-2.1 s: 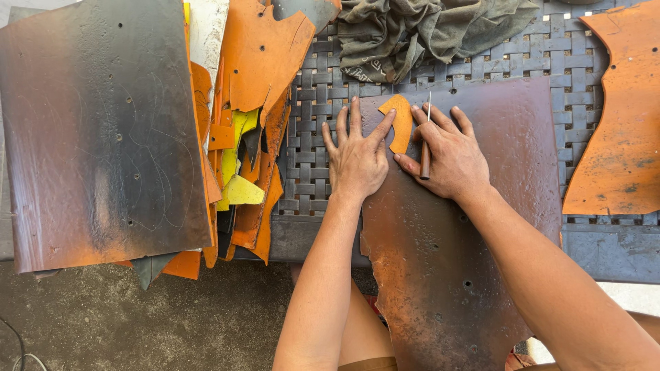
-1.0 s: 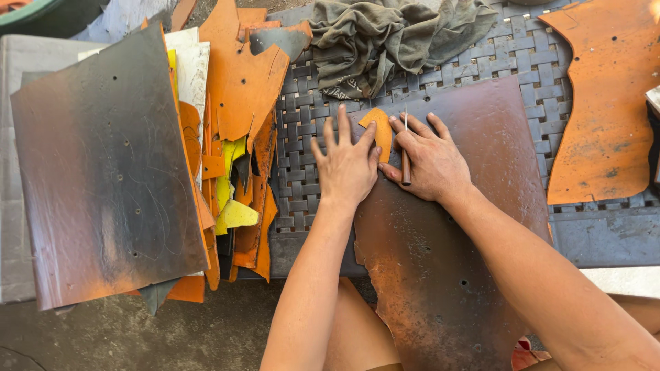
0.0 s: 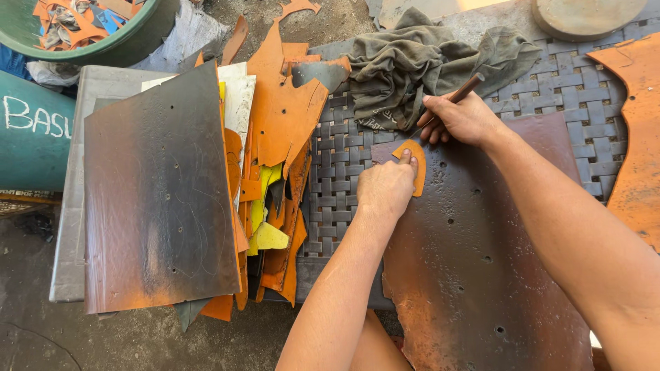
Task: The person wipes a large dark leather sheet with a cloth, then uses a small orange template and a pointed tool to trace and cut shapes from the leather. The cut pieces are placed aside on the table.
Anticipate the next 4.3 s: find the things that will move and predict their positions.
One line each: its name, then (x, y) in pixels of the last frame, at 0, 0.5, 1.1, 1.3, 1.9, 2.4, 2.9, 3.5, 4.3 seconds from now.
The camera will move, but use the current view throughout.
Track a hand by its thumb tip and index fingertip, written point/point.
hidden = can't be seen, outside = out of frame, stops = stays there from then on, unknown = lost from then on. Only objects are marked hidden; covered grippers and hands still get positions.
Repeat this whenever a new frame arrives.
wooden-handled awl: (452, 100) (452, 118) (467, 179) (471, 211) (409, 246) (450, 236) (407, 120) (403, 134) (400, 109)
left hand: (408, 186)/(412, 155) (403, 178)/(411, 152) (404, 174)/(406, 164) (405, 174)/(406, 165) (409, 168)/(414, 167) (414, 166)/(416, 167) (440, 183)/(432, 181) (438, 183)/(429, 178) (435, 183)/(427, 174)
right hand: (428, 97)/(424, 122) (429, 112)/(424, 132) (443, 159)/(439, 174) (447, 192)/(438, 203) (394, 238)/(400, 216) (435, 217)/(432, 205) (380, 128)/(392, 139) (387, 149)/(402, 156) (379, 110)/(388, 121)

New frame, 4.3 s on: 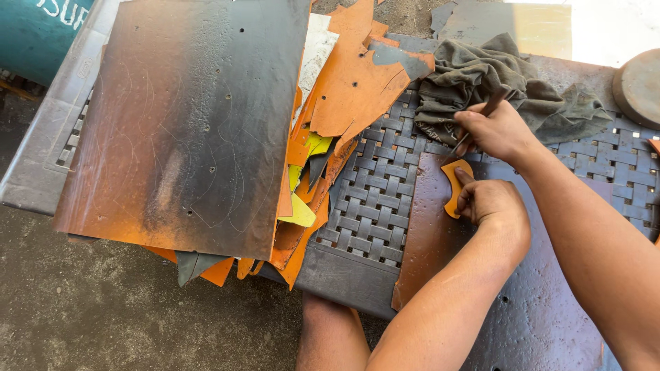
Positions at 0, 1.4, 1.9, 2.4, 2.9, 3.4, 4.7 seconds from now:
small curved orange template: (455, 185) (457, 271) (466, 268) (477, 248) (512, 201) (512, 196) (512, 192)
wooden-handled awl: (477, 121) (609, 281) (596, 287) (561, 282) (532, 233) (531, 227) (529, 224)
left hand: (473, 206)/(465, 194) (425, 292)/(443, 260) (433, 272)/(442, 254) (464, 270)/(471, 231) (503, 208)/(505, 175) (498, 210)/(500, 175) (500, 211)/(500, 174)
right hand: (455, 113)/(457, 129) (588, 255)/(578, 251) (587, 262)/(584, 259) (535, 269)/(545, 255) (507, 234)/(519, 211) (509, 229)/(522, 207) (509, 225)/(519, 204)

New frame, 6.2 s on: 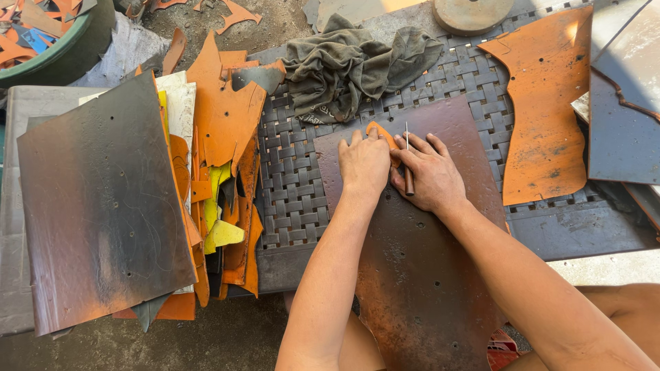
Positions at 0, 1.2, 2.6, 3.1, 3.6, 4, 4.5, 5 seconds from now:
small curved orange template: (384, 137) (393, 146) (400, 158) (402, 157) (381, 148) (383, 162) (386, 163) (388, 157)
wooden-handled awl: (407, 164) (421, 109) (418, 203) (423, 182) (421, 96) (374, 125) (371, 123) (343, 123)
left hand: (379, 159)/(377, 145) (384, 149)/(378, 130) (385, 149)/(386, 142) (387, 143)/(388, 141) (415, 158)/(407, 157) (421, 158)/(411, 155) stops
right hand: (394, 174)/(395, 153) (401, 100)/(395, 116) (399, 186)/(396, 183) (404, 168)/(402, 177) (385, 90)/(388, 110) (357, 132)/(374, 144) (357, 135)/(373, 145) (343, 141)/(363, 135)

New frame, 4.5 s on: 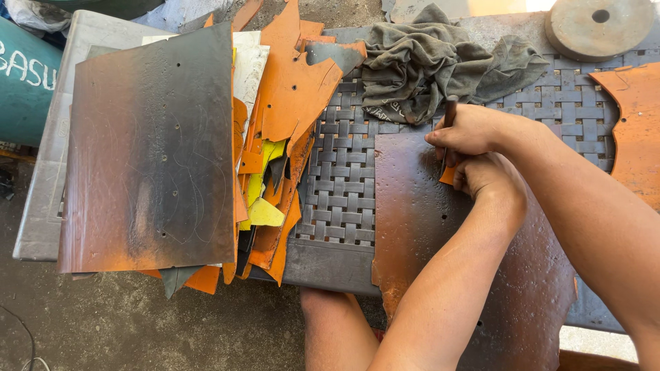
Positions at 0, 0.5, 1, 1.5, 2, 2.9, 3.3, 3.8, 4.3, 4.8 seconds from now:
small curved orange template: (448, 174) (450, 168) (450, 166) (453, 156) (451, 157) (439, 242) (451, 236) (486, 169) (490, 158) (489, 156)
wooden-handled awl: (448, 129) (416, 123) (430, 113) (452, 91) (442, 92) (561, 189) (568, 188) (531, 185) (515, 179) (514, 178)
left hand: (494, 178)/(479, 169) (493, 179)/(477, 168) (494, 175)/(475, 165) (491, 182)/(478, 174) (490, 181)/(477, 173) (457, 273)/(427, 245) (431, 239)/(432, 224) (487, 200)/(474, 159) (475, 178)/(478, 148) (477, 175)/(477, 147)
right hand: (429, 138)/(442, 153) (412, 141)/(434, 140) (415, 130)/(440, 127) (427, 97)/(438, 117) (425, 97)/(438, 109) (548, 167)/(550, 172) (556, 164)/(556, 167) (502, 193)/(514, 167) (490, 196)/(499, 164) (489, 194)/(497, 162)

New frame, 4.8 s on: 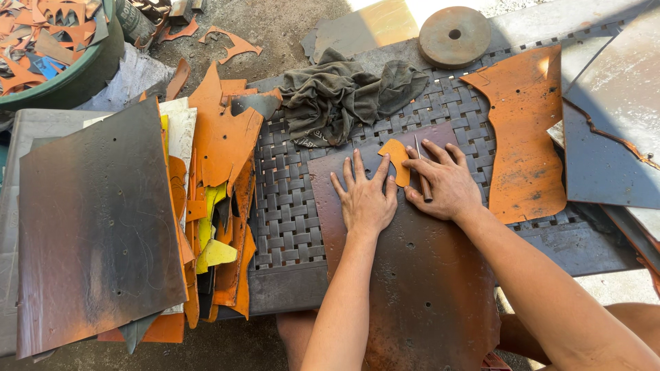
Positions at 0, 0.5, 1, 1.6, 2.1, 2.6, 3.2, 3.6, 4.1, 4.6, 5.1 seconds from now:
wooden-handled awl: (423, 174) (422, 174) (421, 174) (422, 174) (422, 175) (422, 175) (422, 175) (421, 176) (438, 163) (433, 113) (441, 146)
right hand: (407, 192)/(407, 164) (407, 191)/(408, 164) (406, 191)/(406, 163) (403, 189)/(405, 164) (401, 190)/(403, 166) (401, 189)/(403, 166) (401, 190)/(403, 167) (402, 191)/(404, 168) (412, 159)/(414, 156) (416, 105)/(409, 125) (420, 134)/(417, 146)

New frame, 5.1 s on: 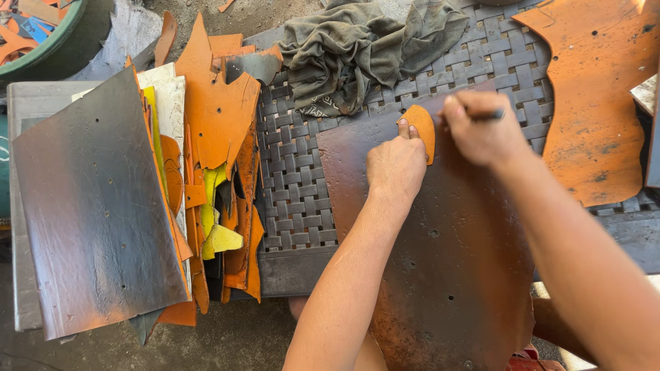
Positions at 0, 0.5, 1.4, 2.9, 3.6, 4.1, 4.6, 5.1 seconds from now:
small curved orange template: (422, 131) (426, 142) (413, 115) (411, 155) (413, 134) (411, 132) (409, 124) (397, 206)
wooden-handled awl: (474, 115) (464, 210) (496, 193) (402, 113) hidden hidden hidden (483, 157)
left hand: (408, 148)/(406, 129) (414, 147)/(413, 141) (423, 142)/(427, 141) (451, 164)/(442, 167) (431, 152)/(416, 136) (433, 152)/(419, 137) (441, 159)/(429, 147) (398, 232)/(384, 216)
right hand: (447, 101)/(443, 115) (442, 189)/(439, 181) (474, 165)/(470, 159) (384, 125)/(399, 133) unknown

